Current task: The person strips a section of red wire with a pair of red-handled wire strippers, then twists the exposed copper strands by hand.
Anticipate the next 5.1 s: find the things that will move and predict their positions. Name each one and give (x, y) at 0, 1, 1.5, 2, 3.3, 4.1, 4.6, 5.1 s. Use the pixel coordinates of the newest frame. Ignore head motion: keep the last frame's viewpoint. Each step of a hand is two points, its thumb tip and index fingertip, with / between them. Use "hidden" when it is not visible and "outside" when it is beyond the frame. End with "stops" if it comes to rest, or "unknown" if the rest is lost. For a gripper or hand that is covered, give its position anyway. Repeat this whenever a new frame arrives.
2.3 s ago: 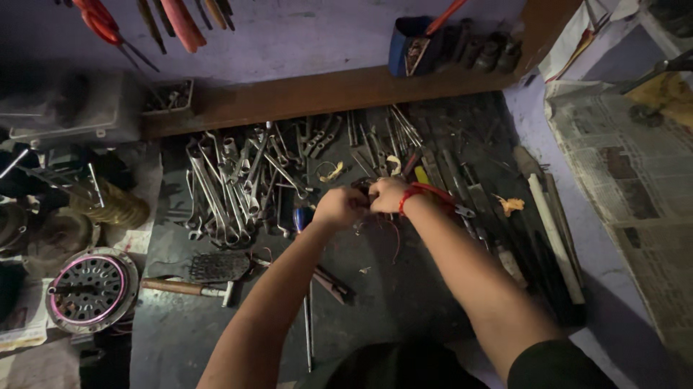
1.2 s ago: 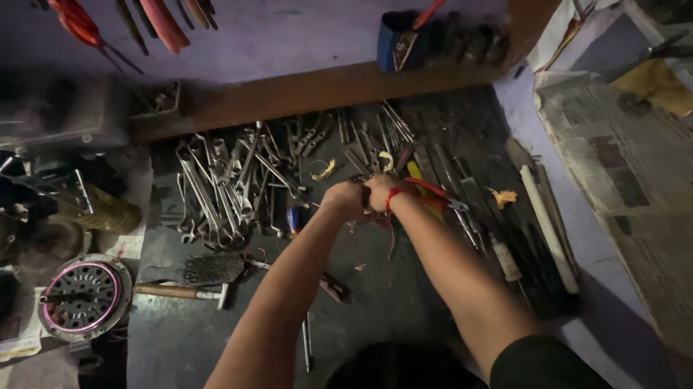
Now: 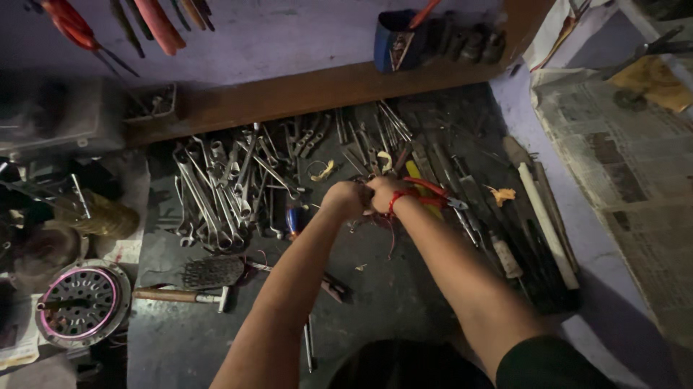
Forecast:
right hand: (368, 212)/(370, 193) (364, 210)/(369, 193) (372, 210)/(371, 200) (372, 209)/(368, 190) (378, 222)/(372, 207) (366, 209)/(373, 192) stops

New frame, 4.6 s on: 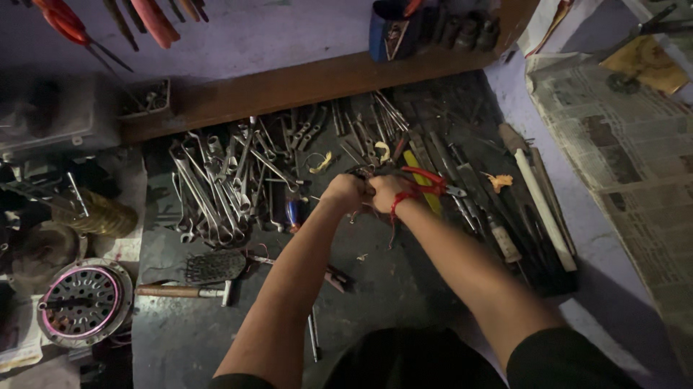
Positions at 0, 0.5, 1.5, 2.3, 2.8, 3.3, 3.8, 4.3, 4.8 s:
left hand: (367, 211)/(369, 194) (357, 206)/(361, 197) (359, 207)/(361, 197) (363, 209)/(354, 196) (364, 195)/(360, 187) (360, 201)/(361, 194) stops

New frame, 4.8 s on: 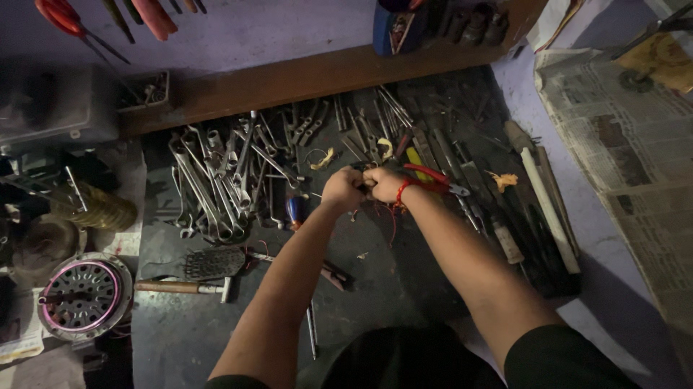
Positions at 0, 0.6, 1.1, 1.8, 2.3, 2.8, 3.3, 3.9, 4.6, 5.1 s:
left hand: (362, 199)/(357, 187) (362, 198)/(359, 187) (358, 186)/(341, 189) (358, 192)/(356, 182) (358, 192)/(359, 189) (357, 184)/(357, 183) (346, 185)/(348, 185) (344, 183)/(349, 172) (359, 190)/(357, 185) (356, 190)/(360, 183)
right hand: (370, 196)/(374, 188) (378, 195)/(378, 190) (377, 186)/(393, 186) (366, 192)/(361, 186) (371, 190)/(371, 184) (376, 193)/(371, 185) (374, 180)/(371, 176) (368, 194)/(367, 185) (372, 197)/(369, 185) (373, 186)/(369, 178)

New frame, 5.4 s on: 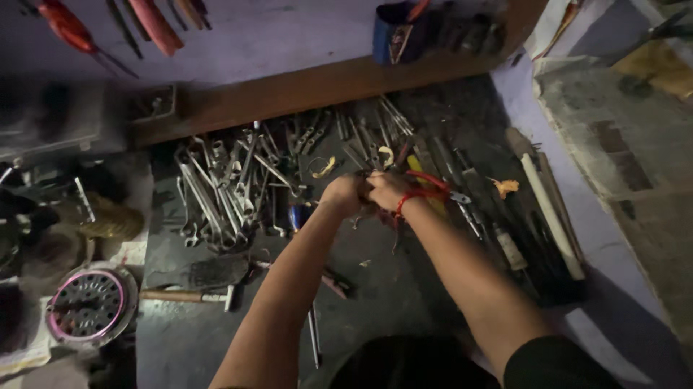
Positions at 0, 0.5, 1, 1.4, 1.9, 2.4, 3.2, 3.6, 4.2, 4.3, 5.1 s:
right hand: (370, 193)/(365, 188) (372, 203)/(369, 194) (374, 210)/(381, 196) (382, 207)/(395, 202) (372, 195)/(366, 189) (364, 200)/(368, 194) (365, 202)/(368, 198) (367, 198)/(364, 194) (373, 205)/(373, 199) (376, 203)/(383, 196) (364, 198)/(365, 193)

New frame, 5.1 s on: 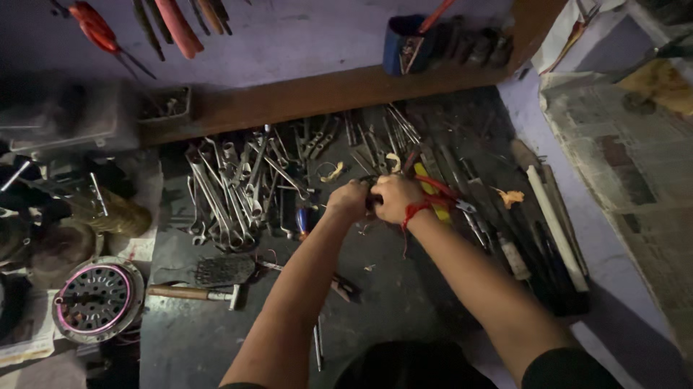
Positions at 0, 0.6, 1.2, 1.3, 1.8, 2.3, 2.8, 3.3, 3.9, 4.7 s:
right hand: (373, 200)/(374, 195) (373, 199)/(373, 193) (378, 197)/(375, 195) (377, 196)/(377, 192) (376, 191)/(377, 191) (378, 198)/(376, 197) (380, 207)/(390, 202) (377, 201)/(378, 193) (381, 210)/(382, 201) (376, 201)/(375, 194)

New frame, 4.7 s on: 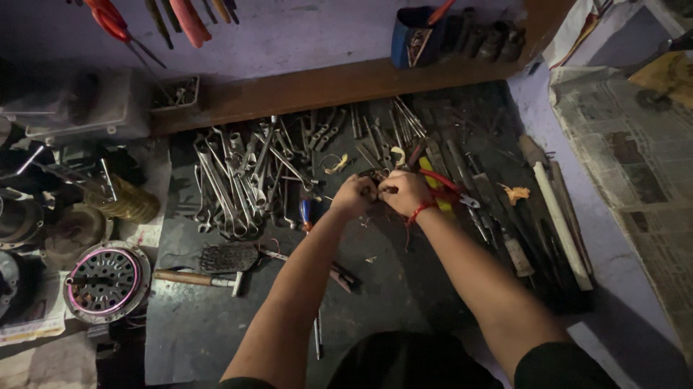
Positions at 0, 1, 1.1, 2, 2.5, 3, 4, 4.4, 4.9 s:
left hand: (373, 198)/(373, 192) (374, 194)/(370, 188) (373, 192)/(370, 186) (375, 191)/(366, 189) (383, 186)/(375, 184) (370, 193)/(366, 189) (377, 190)/(369, 189) (374, 193)/(372, 186) (380, 205)/(376, 192)
right hand: (381, 195)/(380, 188) (382, 190)/(382, 186) (383, 189)/(382, 187) (378, 193)/(377, 188) (381, 194)/(379, 187) (379, 193)/(376, 189) (383, 188)/(375, 172) (377, 188)/(374, 173) (379, 195)/(381, 181)

